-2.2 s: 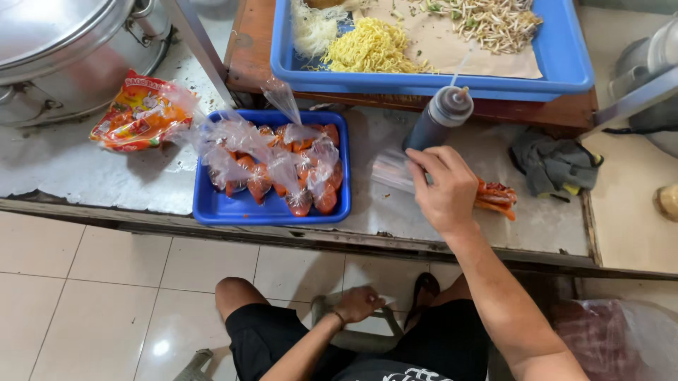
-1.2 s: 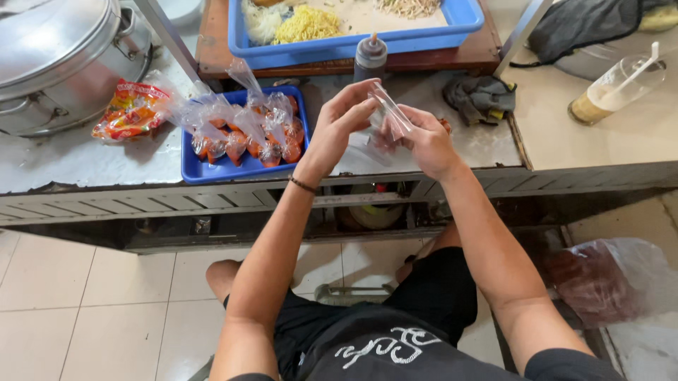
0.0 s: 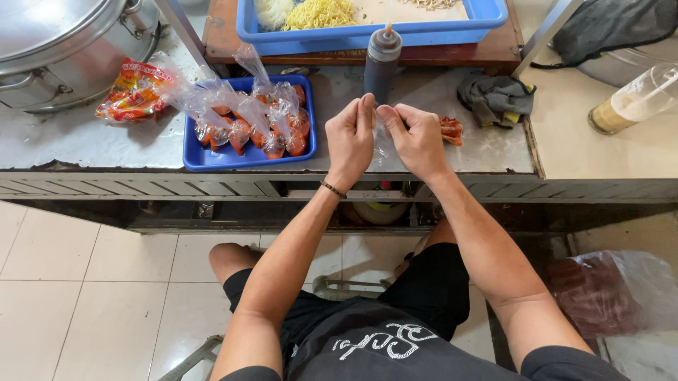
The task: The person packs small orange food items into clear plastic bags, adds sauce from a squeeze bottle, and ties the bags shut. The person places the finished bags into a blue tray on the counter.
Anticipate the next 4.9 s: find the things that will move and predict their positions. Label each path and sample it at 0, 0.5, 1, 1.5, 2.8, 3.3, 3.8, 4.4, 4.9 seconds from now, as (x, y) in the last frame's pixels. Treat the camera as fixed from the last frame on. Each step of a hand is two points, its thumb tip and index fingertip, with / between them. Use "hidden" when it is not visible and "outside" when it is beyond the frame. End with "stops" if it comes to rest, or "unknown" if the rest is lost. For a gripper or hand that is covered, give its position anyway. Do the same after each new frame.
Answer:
small clear plastic bag: (376, 114) (368, 121) (368, 137) (359, 135) (378, 132) (387, 122) (397, 115) (369, 104) (369, 104)
crumpled orange sauce packet: (449, 130) (449, 130) (449, 130) (449, 130) (449, 130) (437, 106) (467, 104) (414, 123) (398, 124)
left hand: (366, 98)/(372, 125) (374, 135)/(367, 135) (369, 151)/(356, 136) (351, 138)/(349, 131) (373, 135)/(372, 130) (376, 119)/(375, 115) (391, 115)/(387, 107) (401, 138)/(387, 115) (402, 127)/(398, 109)
right hand: (382, 107)/(390, 136) (374, 138)/(380, 135) (388, 125)/(388, 129) (372, 139)/(379, 131) (382, 143)/(377, 128) (434, 122)/(449, 108) (435, 120)/(457, 116) (400, 157)/(406, 133) (380, 153)/(385, 165)

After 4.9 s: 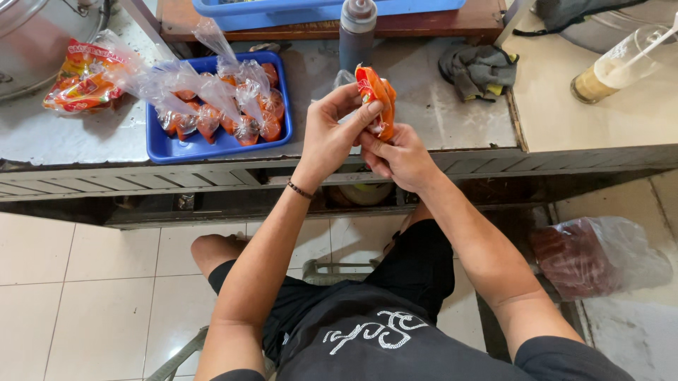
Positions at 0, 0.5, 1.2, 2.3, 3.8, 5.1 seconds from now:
small clear plastic bag: (344, 80) (344, 80) (344, 80) (364, 98) (365, 98) (366, 114)
crumpled orange sauce packet: (377, 102) (382, 94) (378, 97) (392, 75) (399, 86) (386, 113)
left hand: (382, 105)/(376, 85) (390, 97)/(383, 79) (391, 105)/(383, 82) (352, 103)/(349, 95) (353, 100)/(353, 98) (360, 114)/(360, 114)
right hand: (361, 134)/(366, 147) (379, 123)/(371, 140) (365, 125)/(365, 141) (374, 94)/(397, 64) (407, 101)/(400, 95) (382, 124)/(389, 108)

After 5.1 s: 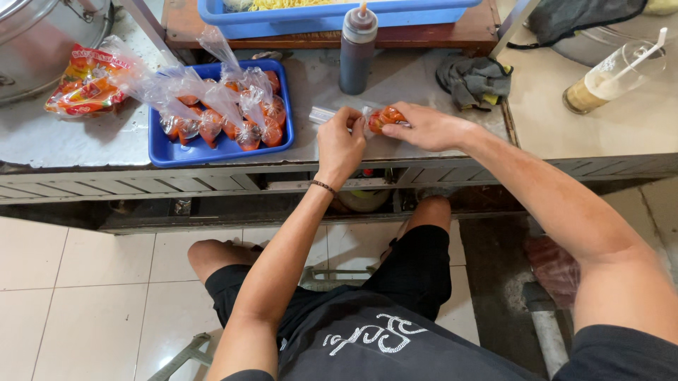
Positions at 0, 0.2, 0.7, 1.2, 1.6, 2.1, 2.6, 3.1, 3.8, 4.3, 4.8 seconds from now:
crumpled orange sauce packet: (387, 119) (390, 116) (383, 116) (378, 111) (371, 108) (365, 117) (375, 109) (383, 110) (370, 123) (386, 113) (388, 116)
left hand: (361, 120)/(361, 119) (360, 118)/(360, 118) (359, 119)/(360, 118) (353, 120)/(356, 120) (349, 119)/(352, 119) (346, 121)/(350, 121) (346, 121)/(350, 121) (348, 121)/(349, 122) (365, 125)/(360, 118) (378, 112)/(379, 105) (378, 106)/(380, 99)
right hand: (383, 129)/(389, 114) (393, 136)/(397, 116) (390, 132)/(394, 112) (383, 130)/(385, 111) (362, 113)/(367, 99) (361, 109)/(369, 109) (360, 116)/(363, 114) (372, 128)/(369, 110) (371, 159)/(380, 93) (392, 140)/(396, 144) (393, 165)/(387, 165)

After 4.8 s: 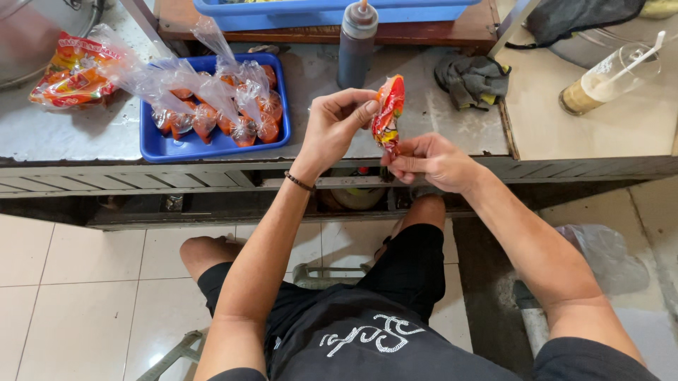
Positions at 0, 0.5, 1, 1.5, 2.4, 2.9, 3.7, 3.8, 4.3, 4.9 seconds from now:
small clear plastic bag: hidden hidden hidden (364, 114) (369, 113) (371, 113) (360, 119) (361, 119) (357, 123) (354, 125)
crumpled orange sauce packet: (388, 113) (373, 102) (379, 104) (408, 94) (377, 110) (413, 101) (391, 108) (387, 110) (372, 121) (360, 122)
left hand: (379, 103)/(380, 96) (401, 140)/(398, 130) (385, 132)/(393, 138) (376, 150)/(382, 135) (384, 129)/(382, 122) (369, 107)/(360, 106) (343, 114)/(345, 113) (345, 115)/(347, 113) (344, 117)/(347, 117) (341, 119)/(343, 119)
right hand: (392, 164)/(386, 163) (391, 135)/(380, 145) (378, 141)/(382, 118) (396, 116)/(398, 138) (392, 145)/(405, 107) (396, 127)/(407, 117) (389, 125)/(401, 110) (392, 120)/(391, 103) (390, 129)/(398, 114) (376, 124)/(393, 115)

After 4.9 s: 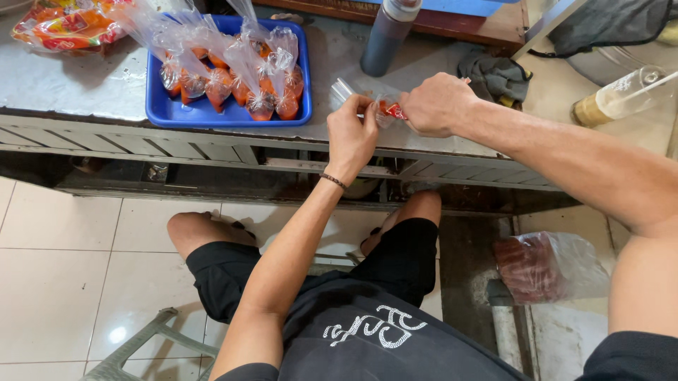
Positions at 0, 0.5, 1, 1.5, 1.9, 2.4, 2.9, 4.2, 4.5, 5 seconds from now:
crumpled orange sauce packet: (395, 110) (394, 109) (387, 109) (388, 106) (437, 95) (444, 103) (444, 103) (444, 103) (452, 93) (461, 96)
red and orange printed sauce packet: (61, 28) (61, 28) (61, 28) (61, 28) (61, 28) (61, 28) (61, 28) (61, 28) (61, 28) (76, 24)
squeeze bottle of dark sauce: (389, 34) (389, 34) (389, 34) (389, 34) (389, 34) (387, 34) (447, 61) (426, 46) stops
left hand: (373, 104)/(375, 105) (373, 105)/(374, 106) (371, 107)/(373, 111) (370, 107)/(372, 113) (365, 110)/(368, 115) (366, 109)/(368, 116) (365, 106)/(367, 114) (363, 102)/(364, 109) (374, 101)/(362, 99) (89, 42)/(54, 1)
right hand: (405, 114)/(421, 107) (401, 115)/(417, 104) (397, 117)/(405, 107) (390, 113)/(410, 105) (430, 107)/(438, 90) (376, 42)/(395, 17) (437, 49)/(427, 52) (456, 80)/(460, 51) (473, 107)/(469, 82) (421, 151)/(422, 130)

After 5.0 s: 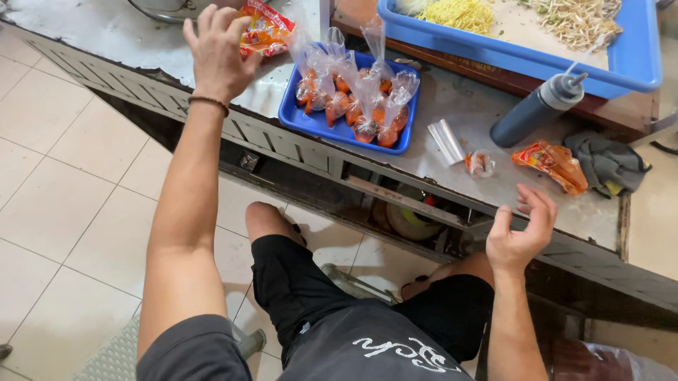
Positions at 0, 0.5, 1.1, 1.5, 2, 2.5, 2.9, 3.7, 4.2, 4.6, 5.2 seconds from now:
red and orange printed sauce packet: (254, 38) (223, 10) (491, 144) (541, 196) (537, 190) (582, 219) (544, 197) (526, 182) (522, 181) (523, 180) (513, 173)
left hand: (261, 53)/(252, 21) outside/(208, 1) (468, 135)/(466, 132) (535, 205)/(570, 137) (517, 174)/(510, 135) (555, 232)/(542, 223) (487, 156)/(469, 150) (472, 154)/(474, 155) stops
right hand: (511, 208)/(519, 189) (511, 207)/(517, 191) (473, 176)/(522, 143) (512, 204)/(567, 183) (540, 211)/(566, 188) (562, 210)/(559, 178) (540, 180)/(534, 184) (509, 151)/(512, 184) (507, 150)/(513, 183) (507, 152)/(517, 184) (514, 174)/(513, 175)

